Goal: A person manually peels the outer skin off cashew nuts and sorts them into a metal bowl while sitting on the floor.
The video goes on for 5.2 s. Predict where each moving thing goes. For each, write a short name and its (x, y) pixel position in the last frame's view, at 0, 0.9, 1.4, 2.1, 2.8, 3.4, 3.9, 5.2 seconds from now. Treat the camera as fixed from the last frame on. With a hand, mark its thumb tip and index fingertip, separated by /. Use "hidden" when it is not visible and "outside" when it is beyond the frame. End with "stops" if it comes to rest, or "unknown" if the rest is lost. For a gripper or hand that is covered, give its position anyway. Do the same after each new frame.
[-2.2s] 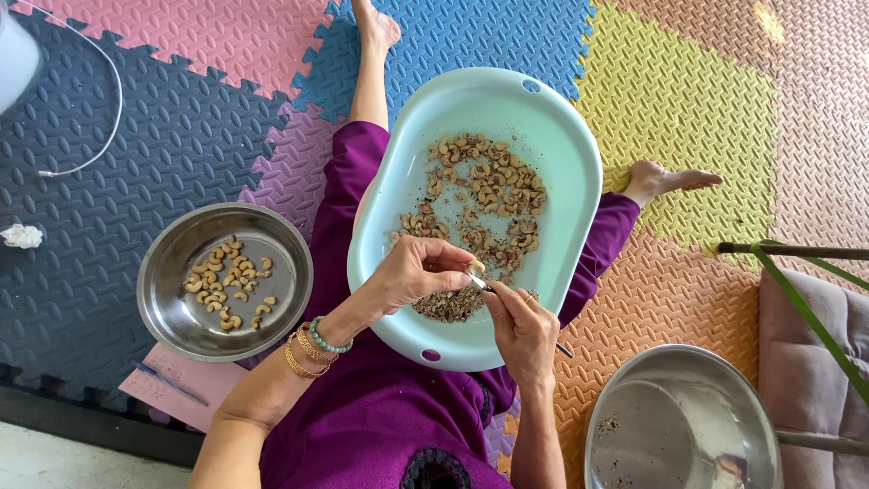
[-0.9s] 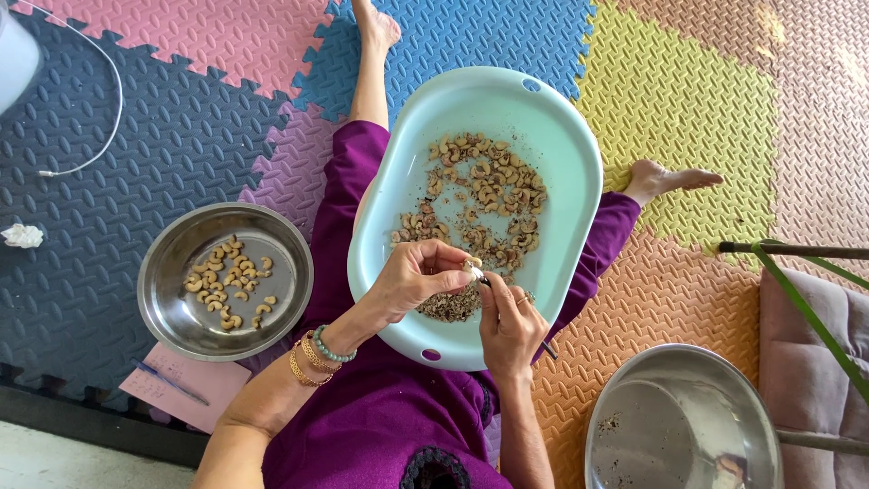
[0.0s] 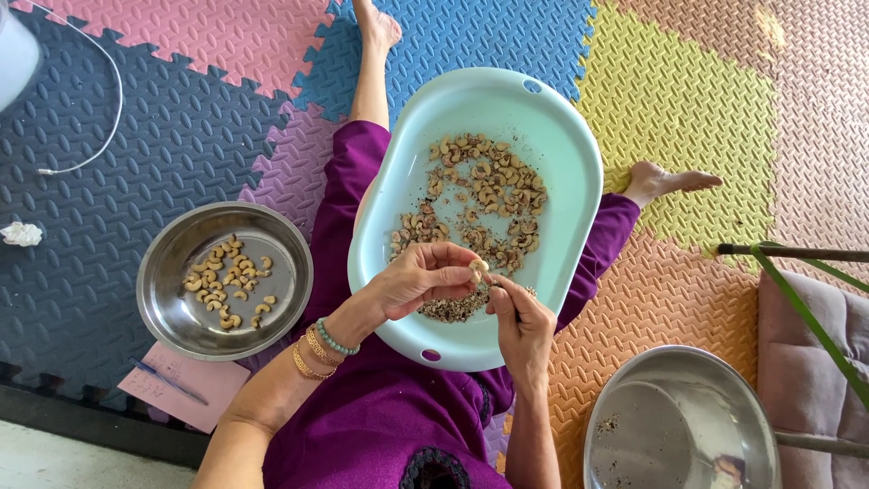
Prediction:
left hand: (467, 272)/(474, 260) (465, 281)/(474, 262) (469, 273)/(478, 253) (473, 278)/(480, 258) (475, 276)/(480, 256) (472, 274)/(477, 254) (471, 277)/(478, 257) (482, 297)/(490, 268)

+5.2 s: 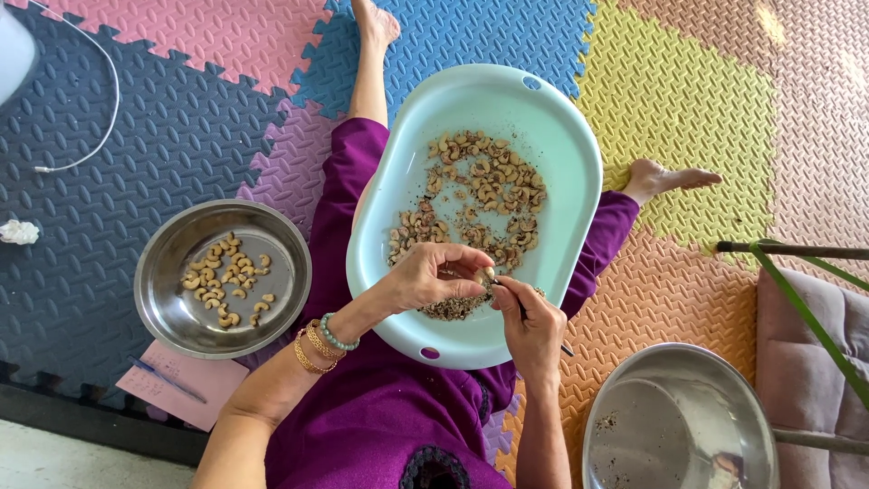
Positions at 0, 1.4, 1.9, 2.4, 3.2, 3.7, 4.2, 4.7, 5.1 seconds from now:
cashew nut: (485, 274) (476, 268) (476, 271) (478, 261) (481, 259) (473, 264) (471, 288) (471, 265) (476, 264)
left hand: (482, 295)/(489, 265) (469, 285)/(475, 261) (464, 271)/(477, 256) (465, 269)/(475, 250) (474, 269)/(478, 250) (467, 274)/(470, 254) (462, 296)/(473, 279) (459, 267)/(474, 250) (465, 270)/(473, 253)

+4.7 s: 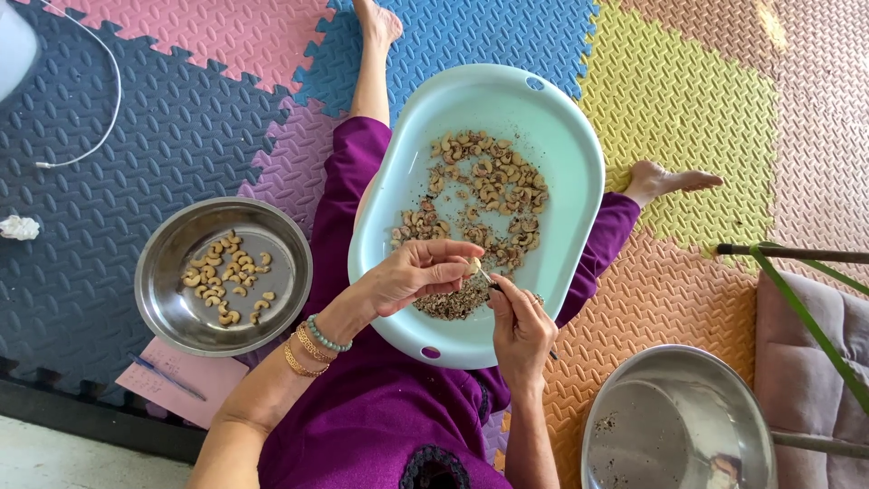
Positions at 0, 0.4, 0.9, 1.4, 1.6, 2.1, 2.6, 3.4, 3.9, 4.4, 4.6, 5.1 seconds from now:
small peeling knife: (496, 287) (495, 288) (494, 288) (503, 276) (502, 281) (494, 286) (493, 284) (504, 284) (506, 282) (513, 278) (502, 272) (491, 286)
cashew nut: hidden hidden hidden hidden hidden hidden hidden hidden hidden (489, 196) (489, 235) (483, 263)
left hand: (461, 267)/(476, 251) (467, 270)/(475, 253) (469, 268)/(473, 252) (470, 283)/(476, 269) (465, 270)/(478, 261) (465, 267)/(475, 255) (465, 268)/(471, 254) (295, 282)/(293, 284) (479, 160)/(490, 157) (483, 199)/(492, 196) (483, 244)/(493, 236) (469, 278)/(490, 250)
right hand: (496, 291)/(492, 277) (496, 293)/(494, 279) (495, 291)/(497, 279) (504, 278)/(505, 267) (501, 284)/(501, 272) (496, 291)/(497, 277) (494, 288)/(494, 276) (504, 291)/(504, 283) (505, 289)/(508, 281) (513, 280)/(512, 270) (499, 275)/(497, 265) (492, 295)/(484, 283)

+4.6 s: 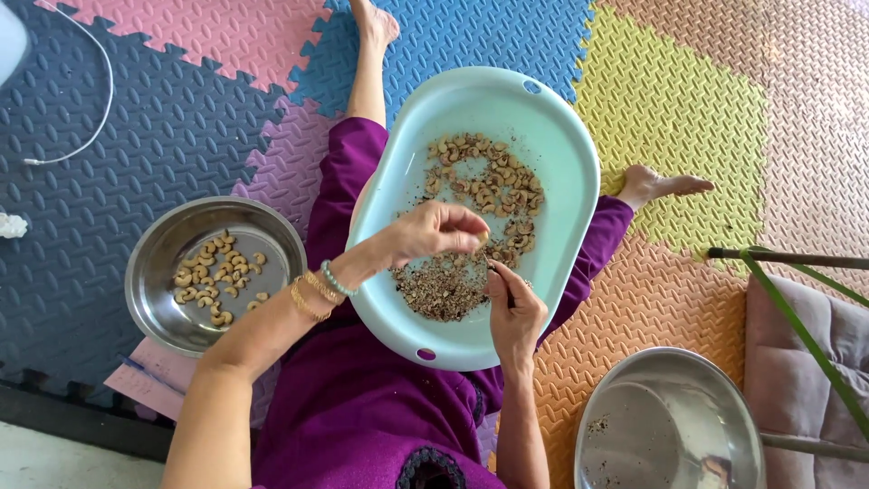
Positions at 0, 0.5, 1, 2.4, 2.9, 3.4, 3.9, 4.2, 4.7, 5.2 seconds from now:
small peeling knife: (496, 272) (485, 286) (481, 293) (484, 294) (484, 289) stops
cashew nut: (483, 235) (477, 263) (465, 273) (468, 268) (468, 261) stops
left hand: (477, 244)/(487, 236) (464, 277)/(484, 250) (458, 281)/(472, 268) (458, 281)/(480, 264) (462, 278)/(475, 253) (465, 274)/(480, 248) (465, 277)/(482, 254) (467, 277)/(481, 255) (468, 275)/(476, 249) (459, 268)/(479, 245)
right hand: (492, 275)/(491, 264) (486, 295)/(478, 283) (483, 301)/(475, 288) (488, 300)/(484, 287) (485, 296)/(485, 283) (494, 297)/(492, 284) (494, 298)/(493, 284) (493, 297)/(492, 285) (490, 290)/(488, 278) (492, 298)/(490, 284)

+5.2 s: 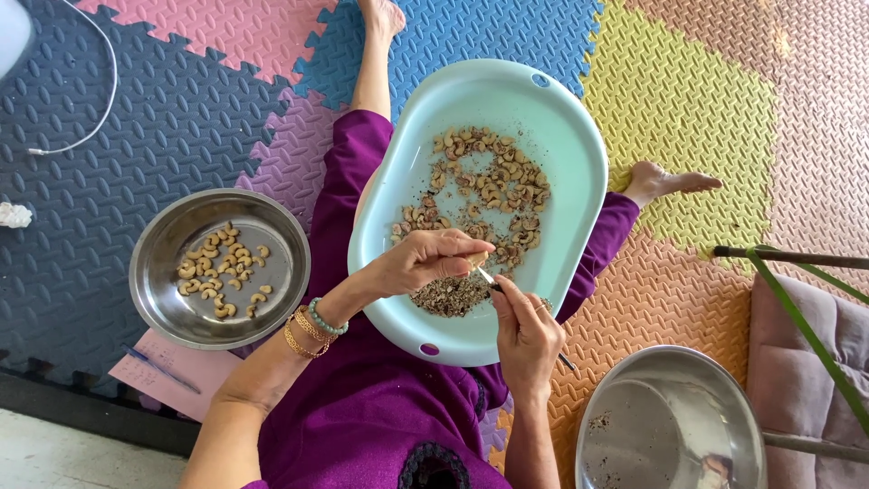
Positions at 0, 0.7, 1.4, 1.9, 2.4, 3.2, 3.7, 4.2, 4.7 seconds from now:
cashew nut: (478, 258) (475, 264) (472, 263) (476, 262) (474, 264) (484, 283) (486, 277) (482, 266) (480, 266)
left hand: (466, 264)/(487, 242) (471, 278)/(478, 255) (471, 274)/(476, 258) (472, 273)/(477, 259) (467, 266)/(471, 256) (481, 298)/(486, 280) (477, 291)/(482, 268) (472, 283)/(478, 260) (469, 283)/(472, 262)

